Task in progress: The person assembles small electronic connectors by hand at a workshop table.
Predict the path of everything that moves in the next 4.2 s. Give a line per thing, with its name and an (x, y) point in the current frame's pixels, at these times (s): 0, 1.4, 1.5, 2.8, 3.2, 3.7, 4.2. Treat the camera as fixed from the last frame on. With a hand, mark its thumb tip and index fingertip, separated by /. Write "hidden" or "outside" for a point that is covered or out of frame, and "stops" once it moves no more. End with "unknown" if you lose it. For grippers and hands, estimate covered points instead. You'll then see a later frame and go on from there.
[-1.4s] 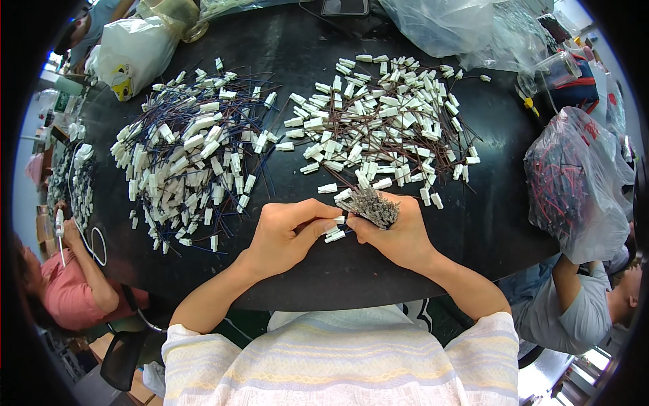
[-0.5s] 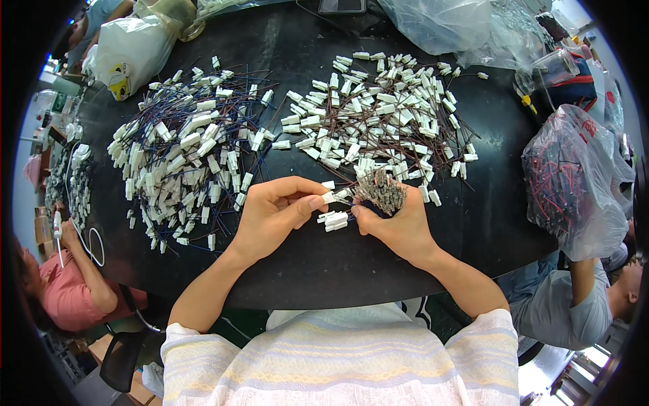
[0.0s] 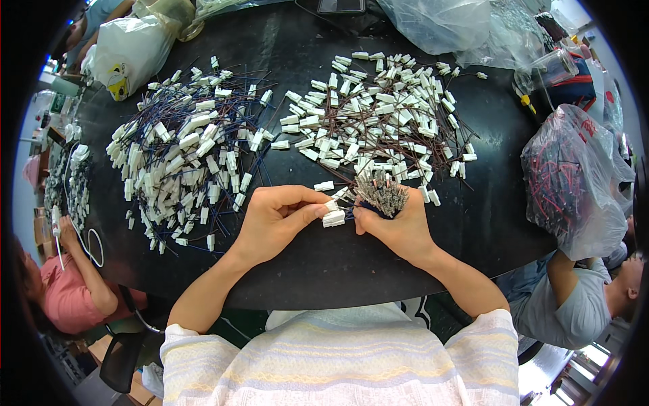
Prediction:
white connector with brown wire: (308, 153) (308, 153) (308, 153) (329, 196) (336, 203) hidden hidden
white connector with brown wire: (330, 162) (330, 162) (330, 162) (330, 162) (330, 162) (324, 176) (319, 190)
left hand: (323, 207)/(327, 201) (313, 196)/(313, 190) (314, 197)/(314, 192) (318, 201)/(321, 194) (318, 204)/(324, 199) (309, 188)/(324, 170) (313, 192)/(312, 182)

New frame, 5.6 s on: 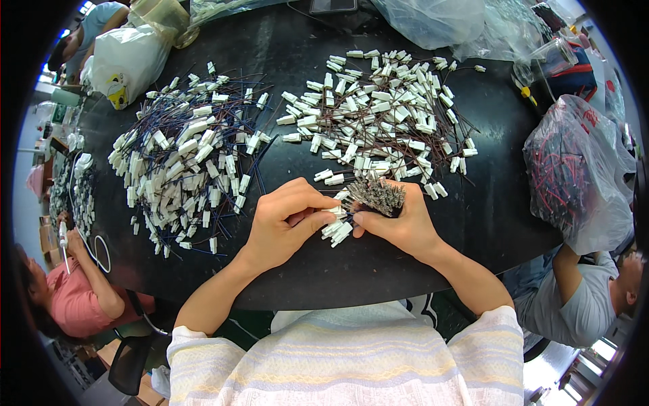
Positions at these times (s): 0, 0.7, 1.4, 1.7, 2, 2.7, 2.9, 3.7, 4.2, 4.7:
white connector with brown wire: (291, 137) (296, 147) (325, 202) (331, 209) (336, 215) hidden hidden hidden hidden hidden
white connector with brown wire: (323, 175) (323, 175) (323, 175) (323, 175) (323, 175) (326, 187) (333, 197) (339, 212) hidden hidden
left hand: (329, 217)/(333, 204) (295, 151)/(296, 140) (326, 207)/(329, 193) (327, 214)/(334, 199) (333, 220)/(337, 206) (318, 193)/(319, 184) (322, 201)/(326, 192) (330, 214)/(333, 204) (317, 184)/(319, 172) (317, 194)/(318, 185)

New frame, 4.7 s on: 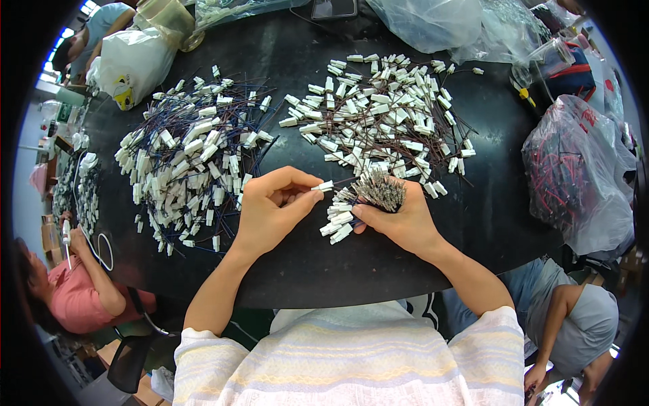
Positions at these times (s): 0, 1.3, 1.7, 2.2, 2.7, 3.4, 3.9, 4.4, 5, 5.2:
bundle of blue wires with metal terminals: (380, 192) (379, 193) (378, 187) (375, 189) (383, 181) (417, 165) (402, 168) (385, 199) (375, 214) (393, 179)
bunch of white connectors with blue and brown wires: (339, 221) (337, 223) (339, 228) (336, 221) (337, 211) (108, 131) hidden hidden hidden hidden
white connector with brown wire: (324, 187) (331, 205) (339, 208) hidden hidden hidden hidden hidden hidden hidden
white connector with brown wire: hidden hidden hidden hidden hidden (346, 204) (341, 200) (327, 205) (342, 214) (345, 189)
left hand: (318, 193)/(318, 185) (322, 209)/(327, 203) (327, 214)/(332, 207) (333, 219)/(329, 195) (347, 217)/(349, 192) (115, 133)/(109, 109) (342, 209)/(341, 189) (325, 211)/(326, 201) (338, 220)/(339, 208) (348, 222)/(346, 206)
right hand: (357, 210)/(355, 202) (356, 208)/(354, 200) (358, 210)/(356, 199) (354, 210)/(350, 202) (360, 206)/(353, 198) (394, 184)/(391, 178) (373, 193)/(377, 190) (362, 210)/(366, 204) (353, 218)/(358, 209) (363, 194)/(364, 192)

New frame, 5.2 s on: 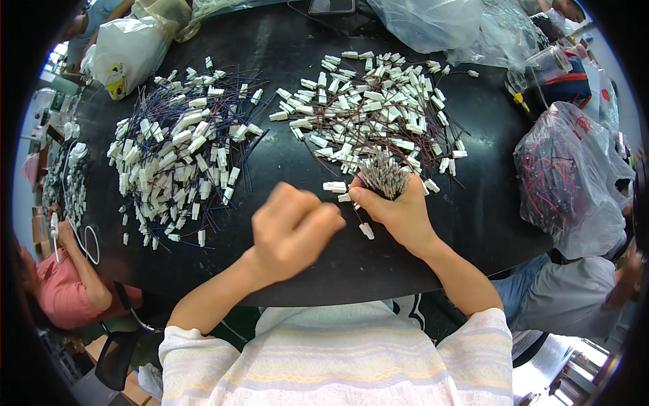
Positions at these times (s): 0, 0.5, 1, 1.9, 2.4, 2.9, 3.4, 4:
bundle of blue wires with metal terminals: (383, 178) (386, 181) (376, 195) (372, 201) (377, 203) (377, 198) (368, 201) (370, 195)
white connector with brown wire: (335, 187) (341, 187) (324, 206) (328, 216) (328, 216) hidden hidden hidden
white connector with brown wire: (366, 230) (295, 193) (310, 189) (324, 208) (322, 206) (326, 209) (321, 215) hidden
white connector with brown wire: hidden hidden hidden hidden hidden (323, 152) (323, 152) (301, 168)
left hand: (337, 220)/(335, 204) (297, 195)/(292, 182) (302, 189)/(306, 182) (317, 210)/(319, 204) (315, 205)/(315, 204) (315, 210)/(318, 209) (310, 198)/(318, 189) (294, 169)/(298, 161)
right hand: (353, 193)/(354, 190) (365, 196)/(367, 193) (349, 210)/(351, 204) (348, 215)/(348, 205) (347, 223)/(348, 203) (348, 216)/(347, 203) (341, 218)/(342, 213) (343, 218)/(348, 210)

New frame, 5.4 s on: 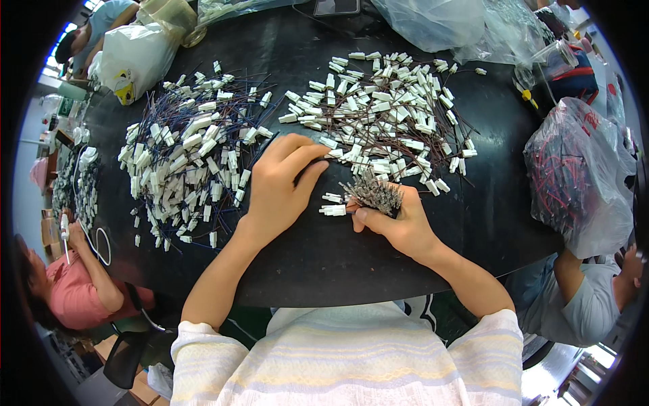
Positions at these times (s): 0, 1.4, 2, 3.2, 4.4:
bundle of blue wires with metal terminals: (375, 196) (380, 192) (393, 181) (377, 190) (366, 209)
white connector with brown wire: (334, 153) (336, 210) hidden hidden hidden
white connector with brown wire: (328, 142) (328, 142) (330, 147) (324, 198) (339, 209)
left hand: (320, 163)/(325, 150) (324, 211)/(328, 206) (328, 149)/(333, 135) (323, 205)/(326, 190) (335, 222)/(336, 210)
right hand: (356, 214)/(353, 209) (356, 215)/(357, 209) (381, 209)/(376, 203) (358, 211)/(352, 202) (355, 218)/(357, 215)

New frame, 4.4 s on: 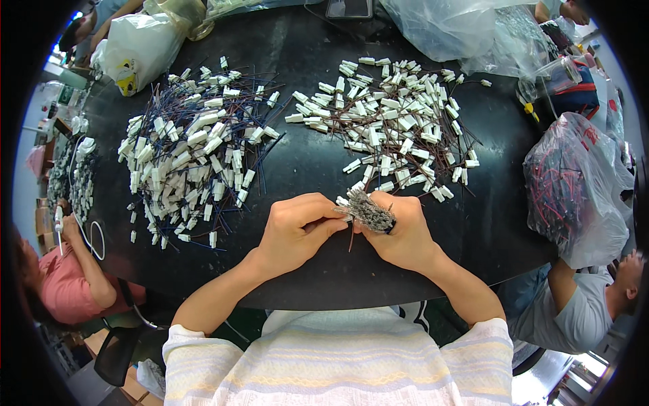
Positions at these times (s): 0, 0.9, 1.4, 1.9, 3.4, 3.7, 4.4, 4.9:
bundle of blue wires with metal terminals: (369, 213) (385, 191) (384, 196) (384, 193) (371, 198) (340, 191) (323, 177) (378, 185)
white connector with brown wire: hidden (325, 197) (327, 199) (338, 209) (342, 202) hidden hidden hidden
white connector with brown wire: hidden (322, 146) (322, 146) (322, 146) (322, 146) (323, 149) (323, 155) (324, 160)
left hand: (338, 225)/(339, 213) (320, 203)/(323, 190) (323, 204)/(322, 193) (329, 212)/(330, 204) (333, 200)/(335, 194) (314, 202)/(319, 199) (270, 145)/(274, 138) (316, 165)/(316, 156)
right hand: (358, 223)/(360, 219) (363, 212)/(363, 214) (361, 213)/(360, 210) (361, 212)/(361, 202) (362, 211)/(358, 201) (343, 208)/(346, 206) (322, 204)/(325, 206) (358, 203)/(358, 208)

